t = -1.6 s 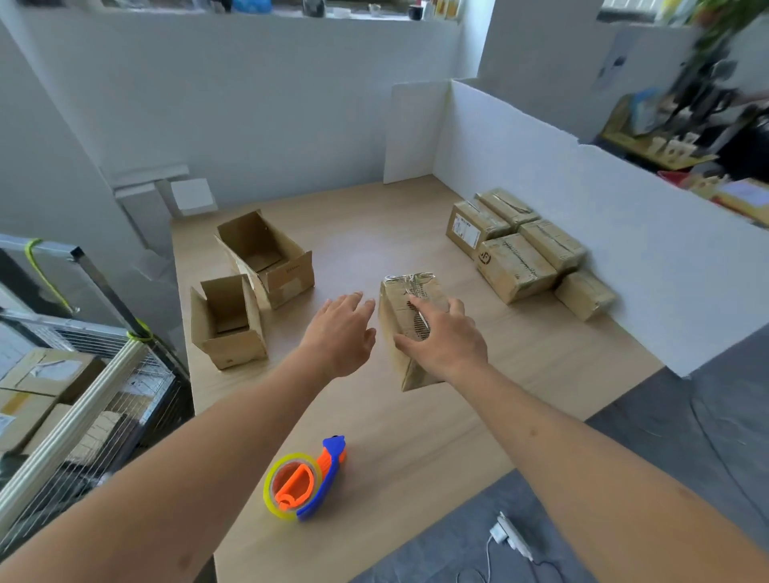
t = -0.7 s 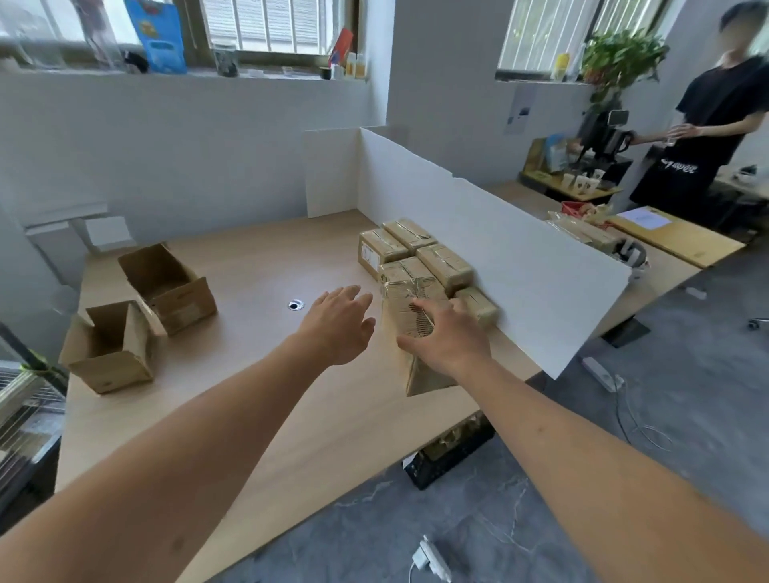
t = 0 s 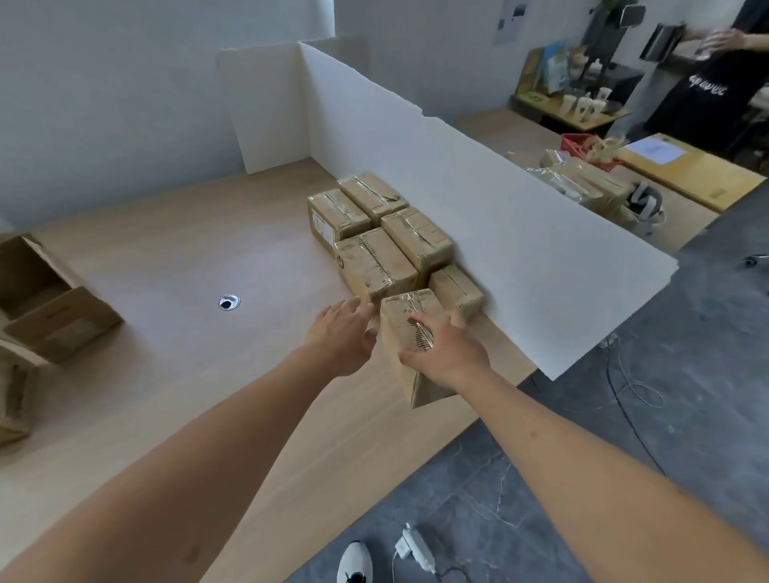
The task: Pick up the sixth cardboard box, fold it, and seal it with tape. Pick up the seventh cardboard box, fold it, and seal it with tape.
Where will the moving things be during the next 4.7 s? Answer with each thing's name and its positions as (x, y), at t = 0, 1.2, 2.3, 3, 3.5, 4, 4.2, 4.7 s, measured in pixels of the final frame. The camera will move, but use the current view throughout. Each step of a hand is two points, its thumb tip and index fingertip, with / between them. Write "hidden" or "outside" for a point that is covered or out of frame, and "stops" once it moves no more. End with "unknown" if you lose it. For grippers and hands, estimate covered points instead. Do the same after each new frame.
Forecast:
taped cardboard box: (417, 343) (423, 308) stops
small cardboard box: (12, 394) (12, 394) (12, 394) (12, 394) (12, 394) (12, 394) (12, 394) (29, 415)
left hand: (374, 328)/(368, 307) (411, 308)/(399, 300) (364, 261)/(337, 250) outside outside outside outside outside
right hand: (399, 354)/(413, 313) (424, 311)/(431, 285) (385, 243)/(371, 234) outside/(32, 439) outside outside outside outside

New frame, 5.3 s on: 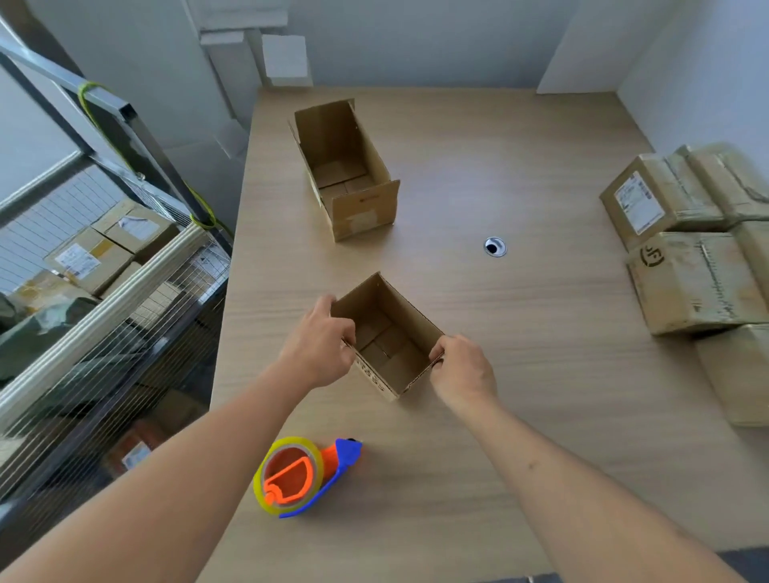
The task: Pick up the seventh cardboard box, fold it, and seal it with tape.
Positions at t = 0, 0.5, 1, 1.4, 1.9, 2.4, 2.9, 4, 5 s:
small cardboard box: (387, 337) (420, 381) (421, 388) (420, 397) (413, 390) (410, 394) (401, 422) (411, 422) (411, 422)
blue and orange tape dispenser: (305, 475) (305, 475) (305, 475) (305, 475) (305, 475) (313, 464) (353, 422) (363, 415) (362, 425)
left hand: (350, 351)/(354, 349) (382, 431)/(381, 422) (386, 417)/(390, 416) (390, 404)/(385, 385) (385, 406)/(369, 375) (331, 493)/(321, 423) (347, 453)/(378, 407) (342, 451)/(402, 411) (355, 462)/(395, 417)
right hand: (448, 363)/(430, 359) (496, 394)/(464, 358) (478, 400)/(457, 362) (454, 382)/(450, 365) (436, 405)/(430, 371) (435, 410)/(430, 373) (419, 437)/(413, 396) (419, 420)/(412, 422) (418, 421)/(414, 421)

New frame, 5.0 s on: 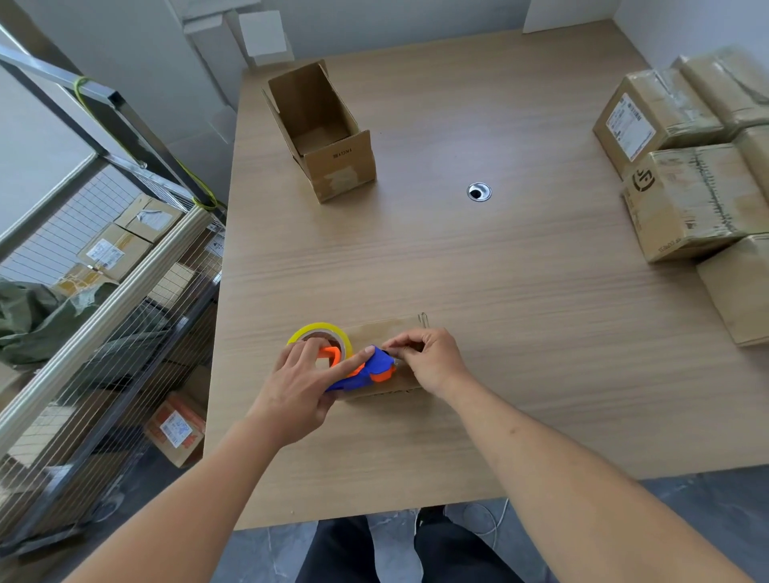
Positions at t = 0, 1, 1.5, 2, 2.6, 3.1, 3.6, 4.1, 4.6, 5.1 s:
small cardboard box: (382, 356) (382, 356) (384, 356) (377, 359) (370, 359) (363, 351) (356, 350) (336, 348) (338, 363) (338, 363)
blue and orange tape dispenser: (340, 358) (339, 356) (339, 359) (333, 367) (243, 389) (256, 395) (250, 394) (251, 400) (293, 445) (304, 475)
left hand: (334, 391)/(364, 344) (332, 389)/(363, 340) (337, 387)/(365, 341) (340, 357)/(372, 337) (250, 385)/(279, 368) (271, 383)/(296, 368) (266, 387)/(292, 366) (251, 409)/(273, 350) (284, 450)/(305, 376) (294, 475)/(320, 409)
right hand: (393, 353)/(388, 351) (438, 343)/(437, 340) (425, 337)/(424, 320) (417, 353)/(420, 326) (411, 348)/(412, 321) (324, 352)/(391, 321) (319, 356)/(376, 311) (337, 393)/(313, 344) (338, 395)/(333, 392) (358, 408)/(349, 404)

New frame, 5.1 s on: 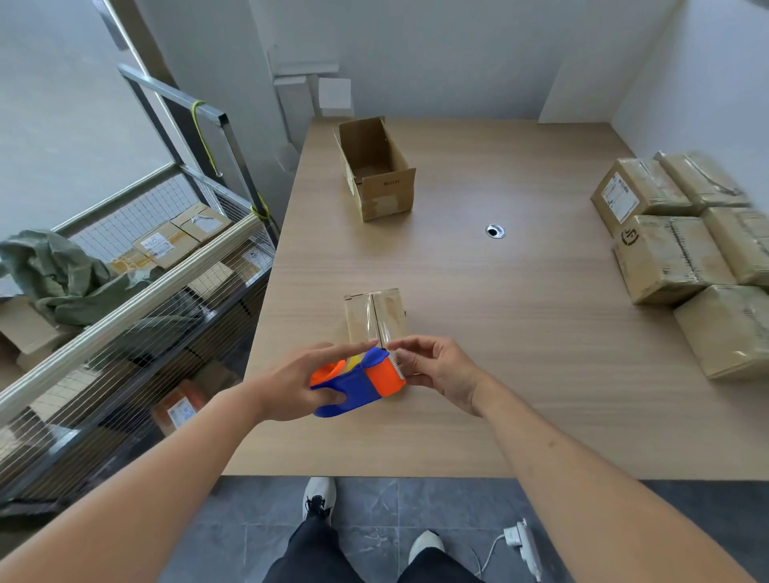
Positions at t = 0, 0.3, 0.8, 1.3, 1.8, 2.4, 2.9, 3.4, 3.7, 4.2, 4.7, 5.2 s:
small cardboard box: (376, 329) (376, 329) (376, 329) (376, 329) (368, 325) (366, 324) (369, 324) (374, 330) (367, 320) (358, 323) stops
blue and orange tape dispenser: (357, 381) (356, 391) (300, 394) (306, 385) (309, 387) (300, 392) (297, 372) (286, 353) (273, 354) (279, 365) (296, 371) (305, 385)
left hand: (341, 393)/(373, 338) (343, 398)/(374, 351) (292, 398)/(321, 360) (303, 385)/(329, 355) (310, 387)/(335, 356) (312, 384)/(328, 373) (301, 371)/(321, 342) (278, 367)/(307, 323) (265, 369)/(297, 326) (270, 380)/(303, 337) (282, 386)/(317, 343) (298, 390)/(327, 352)
right hand: (398, 350)/(388, 351) (390, 359)/(389, 362) (441, 353)/(438, 355) (422, 355)/(418, 358) (374, 346)/(380, 317) (354, 362)/(360, 329) (372, 371)/(363, 326) (334, 350)/(365, 317) (354, 371)/(349, 319) (373, 368)/(350, 333) (335, 352)/(330, 351) (383, 356)/(377, 359)

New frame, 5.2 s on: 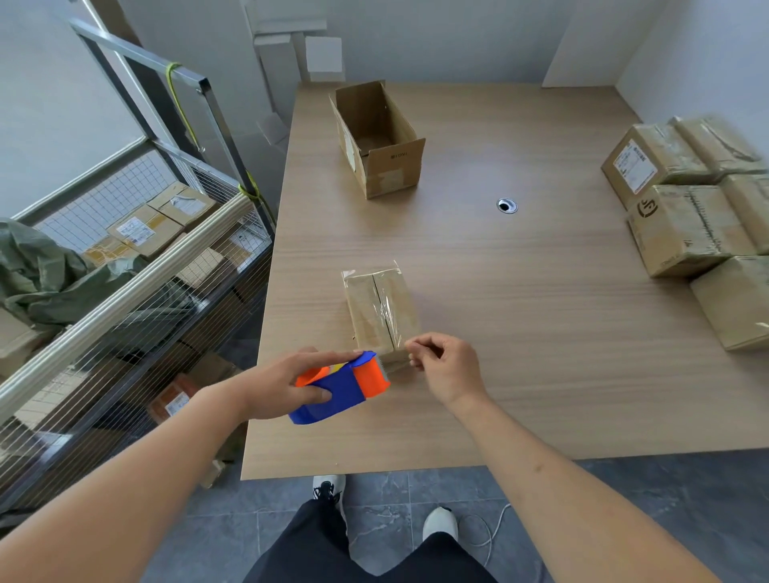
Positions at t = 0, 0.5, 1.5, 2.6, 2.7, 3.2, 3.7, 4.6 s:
small cardboard box: (381, 316) (381, 316) (370, 308) (371, 303) (370, 304) (372, 306) (379, 311) (381, 314)
blue and orange tape dispenser: (339, 387) (309, 378) (313, 379) (307, 356) (311, 356) (319, 360) (311, 365) (311, 365)
left hand: (328, 391)/(357, 348) (308, 376)/(335, 342) (308, 381)/(335, 347) (327, 369)/(325, 326) (333, 372)/(327, 327) (318, 353)/(329, 331) (380, 357)/(375, 332) (359, 357)/(379, 337)
right hand: (412, 348)/(407, 351) (437, 338)/(433, 338) (373, 339)/(380, 307) (362, 347)/(376, 302) (363, 348)/(377, 304) (352, 370)/(380, 305) (389, 362)/(392, 309) (388, 352)/(396, 314)

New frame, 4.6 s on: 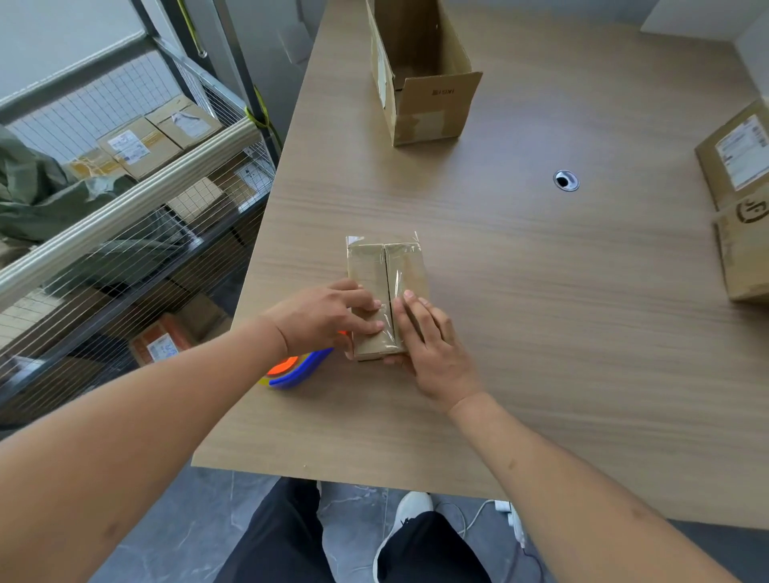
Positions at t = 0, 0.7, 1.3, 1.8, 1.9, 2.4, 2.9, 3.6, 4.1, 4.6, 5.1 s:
small cardboard box: (386, 299) (396, 317) (392, 318) (396, 315) (397, 316) (415, 310) (434, 318) stops
left hand: (351, 346)/(379, 326) (401, 383)/(400, 335) (404, 382)/(395, 339) (400, 384)/(399, 337) (394, 384)/(403, 336) (425, 374)/(390, 316) (374, 339)/(413, 300) (423, 375)/(428, 319) (417, 377)/(426, 322) (412, 355)/(433, 325) (428, 376)/(431, 337)
right hand: (387, 346)/(405, 300) (416, 389)/(412, 331) (422, 362)/(410, 335) (412, 381)/(410, 337) (413, 380)/(412, 337) (443, 367)/(419, 329) (450, 360)/(441, 330) (436, 374)/(453, 337) (449, 370)/(451, 333) (470, 360)/(451, 329) (468, 398)/(451, 341)

